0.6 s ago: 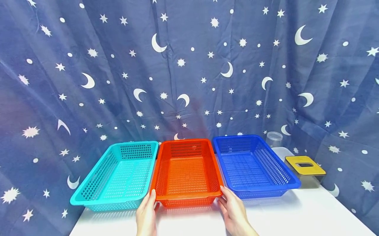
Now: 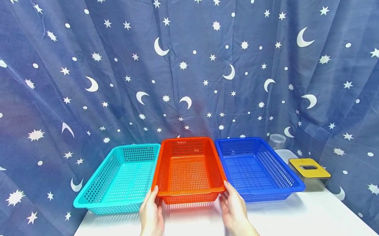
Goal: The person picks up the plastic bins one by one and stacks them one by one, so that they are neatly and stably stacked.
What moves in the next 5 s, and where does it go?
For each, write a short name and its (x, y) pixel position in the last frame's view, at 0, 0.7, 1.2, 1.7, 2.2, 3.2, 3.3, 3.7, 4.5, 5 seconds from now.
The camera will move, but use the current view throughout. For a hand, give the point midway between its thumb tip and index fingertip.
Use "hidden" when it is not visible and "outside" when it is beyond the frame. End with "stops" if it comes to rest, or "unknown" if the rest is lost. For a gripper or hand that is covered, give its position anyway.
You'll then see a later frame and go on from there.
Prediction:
red plastic basket: (189, 169) (189, 157) (182, 152) (176, 149) (170, 148) (158, 148) (156, 148) (152, 149) (144, 149) (141, 150)
left hand: (153, 185) (157, 163) (150, 162) (141, 161) (134, 161) (119, 162) (117, 162) (113, 163) (103, 165) (98, 166)
right hand: (224, 180) (223, 160) (219, 159) (213, 159) (205, 159) (193, 156) (191, 156) (187, 157) (178, 159) (174, 161)

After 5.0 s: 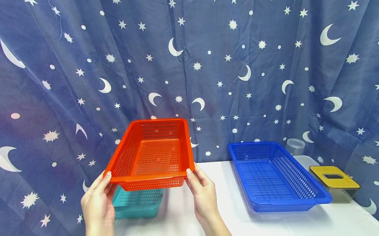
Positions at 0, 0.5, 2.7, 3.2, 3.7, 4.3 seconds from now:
red plastic basket: (153, 153) (148, 156) (134, 163) (133, 166) (134, 170) (134, 174)
right hand: (188, 166) (182, 168) (161, 181) (160, 184) (159, 185) (160, 188)

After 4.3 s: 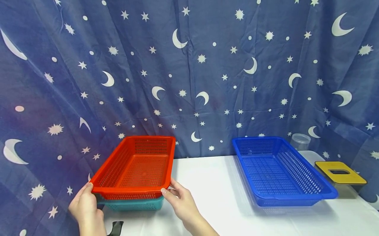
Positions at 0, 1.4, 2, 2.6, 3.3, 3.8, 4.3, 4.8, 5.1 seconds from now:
red plastic basket: (138, 168) (142, 170) (153, 170) (169, 169) (183, 168) (191, 167) (196, 167) stops
teal plastic basket: (131, 205) (135, 205) (148, 204) (167, 204) (182, 202) (191, 201) (197, 200) (201, 199) (201, 199)
left hand: (92, 181) (99, 189) (114, 185) (133, 183) (149, 181) (157, 180) (163, 179) (169, 165) (187, 160)
right hand: (165, 183) (171, 187) (185, 182) (200, 180) (213, 178) (221, 176) (228, 174) (236, 168) (246, 167)

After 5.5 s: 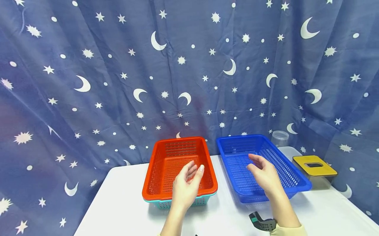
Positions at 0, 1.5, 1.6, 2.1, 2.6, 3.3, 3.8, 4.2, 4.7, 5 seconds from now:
blue plastic basket: (261, 167) (258, 168) (258, 167) (259, 167) (258, 167) (256, 166) (255, 164) (254, 162) (254, 159) (253, 158)
left hand: (198, 163) (235, 184) (236, 184) (235, 185) (234, 184) (233, 182) (232, 180) (231, 179) (229, 176) (228, 175)
right hand: (248, 160) (301, 173) (301, 173) (304, 173) (303, 174) (301, 171) (302, 169) (303, 167) (303, 164) (302, 162)

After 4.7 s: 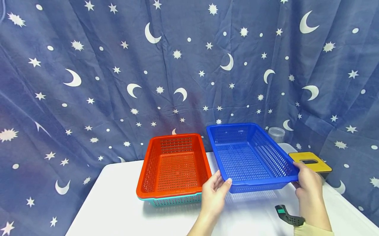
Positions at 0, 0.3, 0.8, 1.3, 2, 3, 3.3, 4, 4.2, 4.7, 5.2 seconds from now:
blue plastic basket: (250, 157) (250, 155) (248, 153) (246, 151) (241, 148) (234, 147) (232, 145) (222, 143) (220, 142) (215, 142) (209, 139)
left hand: (225, 174) (223, 173) (221, 171) (218, 169) (213, 166) (204, 165) (201, 164) (191, 161) (188, 160) (182, 160) (173, 160)
right hand: (298, 161) (297, 159) (294, 157) (288, 154) (283, 152) (278, 150) (276, 149) (263, 148) (261, 149) (256, 149) (251, 150)

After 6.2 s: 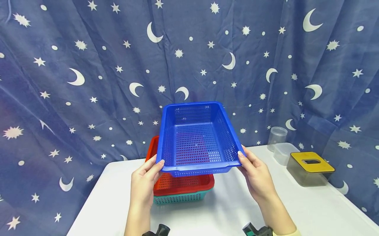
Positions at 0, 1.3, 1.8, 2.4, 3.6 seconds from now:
blue plastic basket: (197, 140) (185, 145) (181, 148) (179, 154) (176, 161)
left hand: (162, 157) (147, 161) (145, 163) (142, 168) (142, 176)
right hand: (238, 150) (222, 156) (218, 157) (213, 162) (208, 172)

